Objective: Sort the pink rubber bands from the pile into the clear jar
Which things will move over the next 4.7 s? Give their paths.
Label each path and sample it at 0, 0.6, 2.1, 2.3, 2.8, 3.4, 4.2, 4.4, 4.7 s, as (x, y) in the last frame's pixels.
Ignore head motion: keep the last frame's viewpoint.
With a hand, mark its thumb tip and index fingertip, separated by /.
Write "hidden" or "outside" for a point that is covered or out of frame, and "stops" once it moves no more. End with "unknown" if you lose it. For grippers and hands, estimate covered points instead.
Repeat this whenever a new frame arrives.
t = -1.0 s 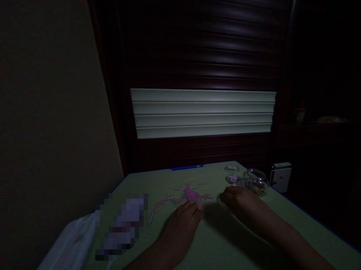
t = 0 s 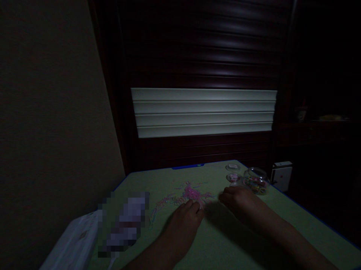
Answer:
pink rubber band: hidden hidden (211, 206) (216, 204) (231, 184) hidden hidden hidden hidden
right hand: (228, 199)/(226, 207) (225, 202)/(224, 209) (225, 206)/(222, 216) (226, 203)/(224, 212) (239, 186)/(233, 188) (246, 186)/(242, 191) (224, 205)/(224, 213) stops

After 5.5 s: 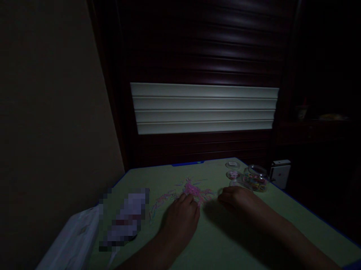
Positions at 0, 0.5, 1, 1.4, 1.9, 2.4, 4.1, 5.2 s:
pink rubber band: hidden hidden hidden hidden (206, 203) (211, 207) (241, 182) hidden
left hand: (196, 206)/(197, 211) (195, 207)/(197, 214) (196, 208)/(198, 214) (199, 207)/(201, 211) (203, 207)/(204, 213) (206, 211)/(207, 215) (205, 211)/(205, 217) (199, 210)/(200, 215)
right hand: (225, 201)/(224, 209) (225, 200)/(224, 209) (224, 201)/(224, 208) (224, 201)/(224, 208) (221, 207)/(218, 211) (220, 210)/(216, 214) (251, 185)/(243, 186) (224, 201)/(222, 208)

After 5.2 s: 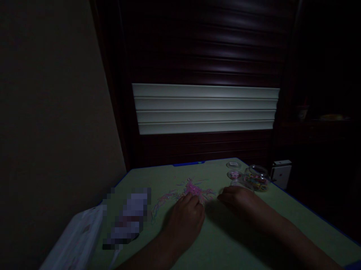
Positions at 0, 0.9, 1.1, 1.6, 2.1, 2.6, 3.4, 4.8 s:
pink rubber band: hidden hidden hidden hidden hidden (207, 200) (215, 202) (239, 180)
left hand: (200, 210)/(201, 215) (198, 207)/(200, 214) (199, 206)/(200, 213) (198, 206)/(199, 214) (196, 206)/(200, 211) (195, 209)/(206, 208) (203, 212)/(211, 211) (199, 211)/(208, 209)
right hand: (225, 201)/(224, 208) (227, 201)/(225, 208) (226, 200)/(223, 207) (226, 201)/(224, 208) (225, 201)/(224, 208) (223, 200)/(220, 206) (224, 204)/(222, 211) (245, 182)/(241, 184)

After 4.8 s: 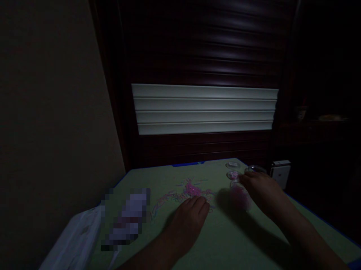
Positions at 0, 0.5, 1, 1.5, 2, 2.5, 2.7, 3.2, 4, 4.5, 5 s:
pink rubber band: hidden hidden hidden hidden hidden hidden (208, 200) (212, 201) (239, 181) hidden hidden
right hand: (245, 182)/(241, 184) (247, 184)/(241, 187) (230, 193)/(227, 198) (226, 196)/(225, 204) (225, 197)/(225, 205) (224, 198)/(221, 203) (223, 201)/(216, 202) (222, 203)/(221, 209) (246, 181)/(243, 187) (248, 184)/(243, 190) (232, 191)/(230, 197)

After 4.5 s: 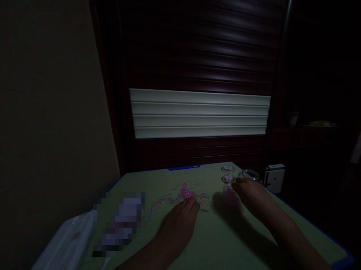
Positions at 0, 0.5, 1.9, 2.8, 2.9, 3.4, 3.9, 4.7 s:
left hand: (191, 212)/(199, 212) (192, 211)/(199, 213) (180, 210)/(187, 212) (180, 208)/(185, 210) (179, 208)/(185, 210) (184, 208)/(192, 207) (193, 210)/(200, 209) (197, 214)/(203, 214)
right hand: (241, 189)/(236, 194) (225, 195)/(222, 202) (219, 202)/(221, 210) (218, 203)/(220, 210) (218, 202)/(220, 210) (217, 201)/(220, 210) (212, 207)/(209, 208) (215, 208)/(215, 216)

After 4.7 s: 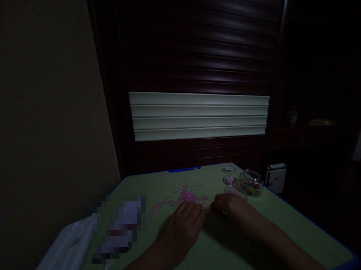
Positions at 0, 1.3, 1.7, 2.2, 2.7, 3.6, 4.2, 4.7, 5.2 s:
pink rubber band: (208, 209) (208, 210) (211, 207) (229, 187) (234, 186) hidden hidden hidden hidden
left hand: (199, 217)/(204, 217) (199, 217)/(204, 219) (199, 217)/(203, 218) (195, 217)/(201, 216) (195, 216)/(201, 215) (190, 211)/(197, 212) (179, 214)/(187, 214) (180, 214)/(189, 213) (183, 216)/(190, 216)
right hand: (217, 210)/(216, 219) (217, 212)/(217, 220) (218, 210)/(216, 217) (234, 187)/(231, 192) (238, 185)/(234, 189) (221, 203)/(220, 210) (221, 206)/(221, 214) stops

